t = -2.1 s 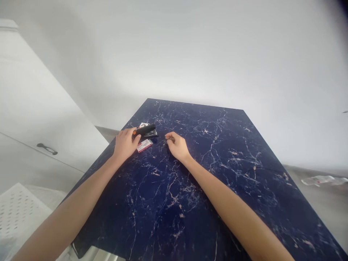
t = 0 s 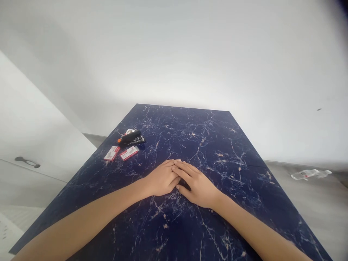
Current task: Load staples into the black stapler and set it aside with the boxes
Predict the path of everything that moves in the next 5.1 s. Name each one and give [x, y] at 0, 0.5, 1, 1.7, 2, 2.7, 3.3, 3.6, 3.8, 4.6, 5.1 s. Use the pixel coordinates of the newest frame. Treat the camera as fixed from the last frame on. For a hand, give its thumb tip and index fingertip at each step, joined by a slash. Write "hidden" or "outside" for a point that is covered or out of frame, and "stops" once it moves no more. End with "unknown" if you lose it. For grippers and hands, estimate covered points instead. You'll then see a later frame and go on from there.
black stapler with orange button: [130, 138] [130, 138] [139, 143] [155, 145] [167, 161] [169, 163] [175, 164] [175, 164] [170, 159] [167, 156] [169, 162]
red and white staple box: [112, 154] [116, 158] [120, 163] [135, 167] [143, 179] [151, 184] stops
red and white staple box: [129, 153] [129, 153] [136, 157] [149, 163] [155, 179] [162, 196] stops
small white box with black picture: [130, 131] [134, 132] [139, 133] [152, 135] [169, 148] [173, 150] stops
silver strip of staples: hidden hidden hidden hidden hidden [188, 199] [188, 199] [188, 199] [188, 199] [193, 176] [196, 164]
left hand: [181, 177]/[191, 170] [137, 141]/[141, 132] [141, 150]/[142, 135] [154, 148]/[154, 138] [165, 163]/[168, 149] [167, 163]/[168, 154] [161, 166]/[166, 151] [162, 166]/[167, 154] [159, 162]/[163, 153] [160, 160]/[162, 151] [161, 165]/[165, 155]
right hand: [180, 185]/[172, 168] [187, 176]/[187, 157] [181, 179]/[178, 166] [182, 178]/[177, 169] [182, 178]/[176, 172] [188, 198]/[180, 198] [187, 170]/[186, 163] [187, 170]/[187, 169] [194, 165]/[191, 162] [187, 180]/[185, 181] [194, 166]/[190, 161]

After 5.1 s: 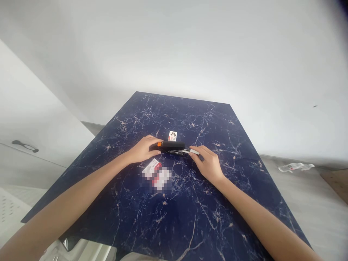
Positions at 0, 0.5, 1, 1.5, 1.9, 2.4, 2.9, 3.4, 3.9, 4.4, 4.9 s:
black stapler with orange button: [169, 147] [171, 149] [170, 150] [170, 150] [170, 150] [170, 150] [170, 149] [169, 148] [169, 148] [184, 154] [183, 152]
red and white staple box: [152, 168] [152, 168] [152, 168] [152, 168] [152, 168] [152, 168] [152, 168] [152, 168] [152, 168] [156, 171] [161, 174]
silver strip of staples: [194, 152] [190, 151] [190, 152] [189, 154] [189, 155] [187, 155] hidden hidden hidden hidden hidden
left hand: [160, 152]/[164, 143] [160, 154]/[166, 144] [160, 153]/[167, 144] [160, 153]/[166, 144] [160, 154]/[165, 145] [161, 154]/[165, 144] [161, 154]/[165, 144] [161, 154]/[165, 143] [164, 154]/[167, 137] [163, 180]/[176, 156] [155, 182]/[171, 165]
right hand: [193, 153]/[189, 148] [191, 152]/[186, 150] [189, 155]/[186, 155] [189, 156]/[187, 157] [199, 154]/[198, 155] [192, 159]/[192, 159] [183, 168]/[183, 165] [178, 172]/[180, 169] [177, 171]/[179, 166] [189, 158]/[191, 157] [185, 160]/[188, 158]

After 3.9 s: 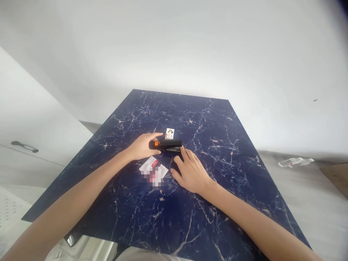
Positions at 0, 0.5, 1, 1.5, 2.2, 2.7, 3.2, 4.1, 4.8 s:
black stapler with orange button: [166, 145] [180, 151] [179, 149] [179, 149] [175, 156] stops
red and white staple box: [148, 166] [153, 169] [158, 172] [167, 156] [165, 161] stops
red and white staple box: [159, 174] [159, 174] [162, 176] [167, 164] [165, 170] stops
small white box with black picture: [170, 133] [170, 133] [170, 133] [170, 133] [170, 133] [170, 133] [170, 133] [165, 141] [166, 145]
left hand: [161, 152]/[164, 134] [160, 177]/[173, 153] [152, 179]/[168, 162] [166, 167]/[171, 152] [162, 173]/[170, 156] [162, 173]/[168, 158] [161, 159]/[167, 150] [164, 141]/[166, 139] [160, 175]/[167, 143]
right hand: [174, 168]/[176, 163] [185, 155]/[188, 154] [182, 157]/[185, 155] [179, 162]/[184, 157] [177, 173]/[181, 163] [177, 173]/[181, 163] [179, 165]/[181, 162] [187, 150]/[183, 156] [177, 166]/[180, 148]

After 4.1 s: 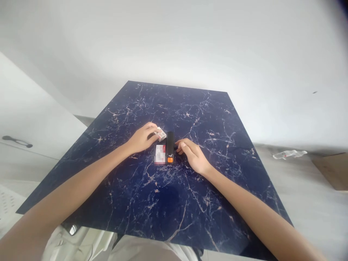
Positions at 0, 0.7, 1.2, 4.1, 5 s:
black stapler with orange button: [170, 146] [170, 147] [199, 136] [237, 129] [234, 129]
red and white staple box: [160, 154] [160, 153] [191, 143] [228, 138] [227, 137]
red and white staple box: [160, 162] [160, 162] [192, 149] [227, 144] [226, 142]
small white box with black picture: [161, 134] [161, 139] [185, 131] [221, 127] [220, 127]
left hand: [160, 135]/[162, 132] [155, 168]/[162, 137] [192, 155]/[186, 126] [176, 156]/[178, 152] [177, 152]/[167, 158]
right hand: [182, 143]/[178, 149] [172, 159]/[175, 141] [200, 149]/[199, 132] [160, 161]/[156, 142] [228, 132]/[231, 131]

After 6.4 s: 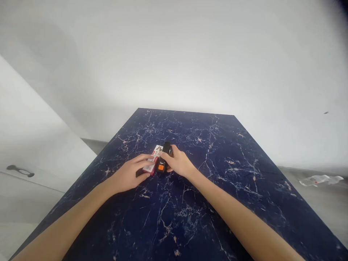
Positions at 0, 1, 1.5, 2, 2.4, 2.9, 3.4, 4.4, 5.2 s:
black stapler with orange button: [164, 157] [152, 158] [152, 158] [153, 158] [146, 153] [148, 149] [144, 150] [147, 150] [143, 151]
red and white staple box: [151, 164] [141, 164] [140, 161] [130, 157] [127, 150] [127, 150] [121, 149] [123, 148] [123, 148]
red and white staple box: [152, 171] hidden hidden [142, 162] [142, 162] [142, 162] [128, 150] hidden hidden
small white box with black picture: [158, 151] [146, 149] [146, 147] [142, 145] stops
left hand: [148, 172]/[156, 164] [144, 172]/[148, 160] [142, 168]/[148, 159] [137, 160]/[139, 155] [141, 162]/[144, 153] [136, 157]/[138, 150] [117, 147]/[120, 144] [143, 161]/[143, 145] [139, 158]/[137, 144]
right hand: [160, 152]/[165, 151] [155, 143]/[151, 144] [154, 145]/[151, 143] [154, 146]/[153, 146] [157, 144]/[156, 146] [167, 146]/[163, 147] [163, 153]/[158, 151] [170, 140]/[168, 144] [158, 153]/[158, 147]

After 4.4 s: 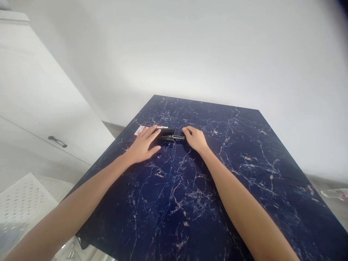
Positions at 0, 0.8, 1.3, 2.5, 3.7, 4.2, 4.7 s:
black stapler with orange button: [165, 135] [161, 135] [158, 135] [153, 135] [153, 135] [153, 135] [160, 136]
left hand: [159, 145]/[160, 130] [155, 142]/[154, 128] [145, 133]/[150, 133] [159, 150]/[165, 142] [189, 162]/[196, 153] [189, 163]/[196, 154] [160, 124]/[163, 118]
right hand: [186, 129]/[183, 132] [174, 139]/[173, 134] [172, 142]/[168, 133] [173, 139]/[167, 132] [191, 157]/[183, 146] [191, 157]/[184, 146] [189, 151]/[191, 135]

